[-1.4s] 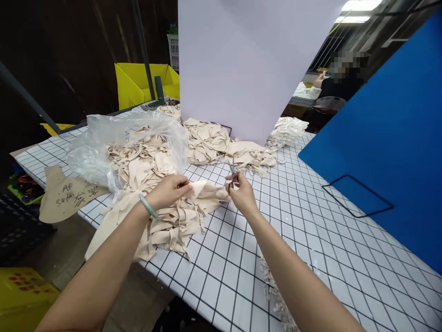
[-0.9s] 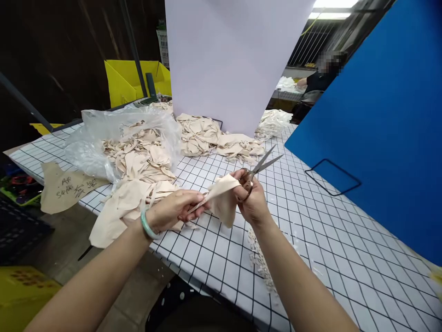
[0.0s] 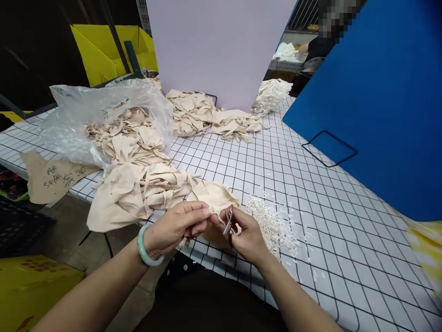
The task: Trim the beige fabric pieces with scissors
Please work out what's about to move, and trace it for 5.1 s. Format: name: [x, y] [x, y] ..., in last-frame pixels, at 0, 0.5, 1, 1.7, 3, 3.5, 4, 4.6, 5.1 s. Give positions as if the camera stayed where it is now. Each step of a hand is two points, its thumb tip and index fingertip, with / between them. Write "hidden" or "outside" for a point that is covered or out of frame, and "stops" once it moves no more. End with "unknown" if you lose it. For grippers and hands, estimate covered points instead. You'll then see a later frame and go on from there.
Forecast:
metal scissors: [229, 220] [202, 218] [231, 224] [242, 232] [262, 241] [298, 218] [218, 197] [236, 208] [236, 176]
beige fabric piece: [214, 205] [204, 203] [213, 214] [217, 206] [227, 204] [211, 218] [210, 210] [214, 209] [219, 218]
left hand: [213, 209]/[216, 225] [168, 193]/[172, 207] [207, 209]/[213, 223] [234, 213]/[237, 229] [259, 223]/[264, 236] [200, 184]/[208, 184] [205, 175]/[201, 180] [215, 209]/[215, 217] [205, 204]/[208, 209]
right hand: [216, 227]/[221, 224] [183, 229]/[193, 214] [212, 222]/[218, 221] [230, 244]/[246, 249] [248, 243]/[270, 262] [280, 221]/[285, 222] [206, 200]/[210, 197] [220, 209]/[222, 205] [214, 191]/[215, 184]

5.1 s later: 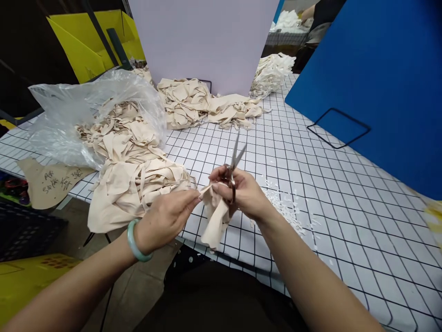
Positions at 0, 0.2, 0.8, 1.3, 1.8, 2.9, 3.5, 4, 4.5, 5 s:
metal scissors: [233, 168] [230, 178] [217, 186] [233, 217] [230, 222] [235, 224] [264, 223] [270, 221] [309, 187] [270, 196]
beige fabric piece: [215, 215] [209, 222] [209, 220] [212, 230] [208, 234] [211, 234] [200, 220] [207, 235] [223, 100] [232, 111]
left hand: [200, 201]/[204, 205] [190, 194]/[196, 205] [204, 199]/[215, 208] [214, 203]/[219, 221] [218, 210]/[222, 227] [226, 215]/[234, 229] [237, 212]/[237, 226] [197, 230]/[214, 227] [273, 134]/[267, 109] [278, 209]/[279, 200]
right hand: [210, 186]/[211, 178] [204, 188]/[209, 182] [198, 198]/[200, 195] [220, 231]/[236, 232] [217, 237]/[245, 243] [225, 233]/[252, 246] [258, 230]/[275, 248] [261, 229]/[268, 223] [298, 180]/[275, 187] [268, 212]/[269, 203]

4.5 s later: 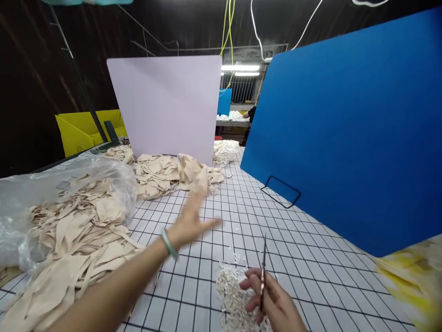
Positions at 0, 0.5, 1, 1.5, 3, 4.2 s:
metal scissors: [263, 275] [237, 286] [221, 294] [158, 240] [149, 284] [180, 323]
beige fabric piece: [193, 173] [201, 181] stops
beige fabric piece: hidden hidden hidden hidden outside [156, 292]
left hand: [220, 221]/[215, 195] [241, 313]/[244, 294] [216, 325]/[205, 261] [143, 289]/[140, 259] outside [147, 306]/[146, 323]
right hand: [249, 270]/[238, 275] [235, 315]/[239, 295] [197, 320]/[199, 306] [143, 256]/[151, 249] [143, 316]/[146, 292] outside/[173, 315]

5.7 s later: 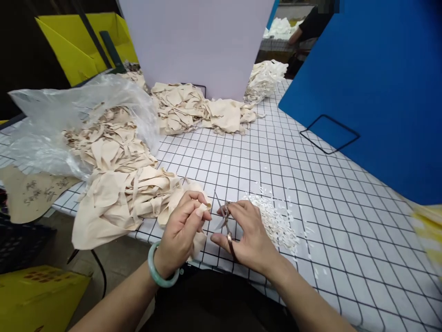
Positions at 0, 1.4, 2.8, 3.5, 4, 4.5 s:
metal scissors: [225, 219] [246, 235] [204, 186] [339, 26] [319, 74] [213, 213]
beige fabric piece: [183, 210] [207, 210] [184, 218] [234, 131] [232, 165] [197, 206]
left hand: [199, 206]/[208, 222] [239, 227]/[246, 241] [172, 185]/[169, 194] [197, 190]/[207, 182] [191, 204]/[190, 211] [186, 219]/[193, 224]
right hand: [208, 233]/[217, 219] [233, 250]/[258, 258] [205, 198]/[207, 194] [253, 86]/[283, 68] [251, 111]/[264, 105] [200, 221]/[203, 215]

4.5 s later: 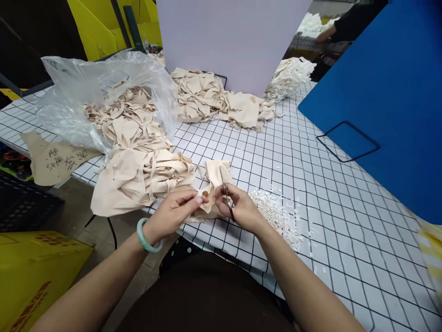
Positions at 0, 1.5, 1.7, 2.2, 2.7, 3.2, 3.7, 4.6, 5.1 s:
metal scissors: [227, 198] [219, 185] [246, 209] [250, 226] [251, 226] [259, 231] [303, 244] [252, 135] [227, 162]
beige fabric piece: [213, 189] [207, 226] [213, 222] [205, 198] [204, 196] [207, 195] [214, 222] [245, 107] [245, 107]
left hand: [203, 199]/[208, 205] [214, 189]/[221, 207] [224, 193]/[230, 209] [245, 210]/[247, 225] [247, 215]/[253, 227] [259, 221]/[266, 234] [243, 214]/[235, 217] [266, 143]/[264, 125] [205, 178]/[209, 174]
right hand: [214, 203]/[217, 199] [202, 204]/[207, 197] [226, 215]/[232, 212] [238, 237]/[258, 247] [238, 235]/[257, 246] [248, 236]/[265, 254] [275, 241]/[283, 227] [251, 140]/[251, 142] [208, 171]/[216, 166]

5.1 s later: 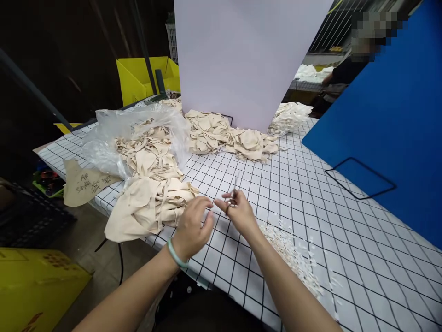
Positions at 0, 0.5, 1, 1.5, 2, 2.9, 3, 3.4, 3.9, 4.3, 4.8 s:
metal scissors: [233, 195] [249, 187] [258, 194] [248, 198] [266, 209] [234, 244] [236, 251] [244, 241] [256, 257] [260, 267] [262, 267]
beige fabric piece: hidden [216, 197] [223, 200] [218, 197] [224, 207] [221, 213] [225, 218] [229, 215] [235, 217] [239, 218] [239, 218]
left hand: [212, 211]/[216, 207] [179, 189]/[176, 192] [197, 193]/[199, 196] [229, 218]/[225, 223] [243, 237]/[245, 241] [225, 228]/[231, 246] [224, 224]/[228, 243] [232, 229]/[241, 249] [246, 238]/[248, 256] [256, 246]/[257, 265] [257, 251]/[260, 270]
right hand: [215, 202]/[223, 197] [235, 193]/[243, 191] [245, 201]/[253, 200] [238, 208]/[246, 202] [244, 221]/[256, 213] [213, 252]/[221, 243] [214, 257]/[224, 250] [220, 247]/[233, 246] [241, 270]/[255, 266] [246, 280]/[269, 293] [247, 278]/[270, 294]

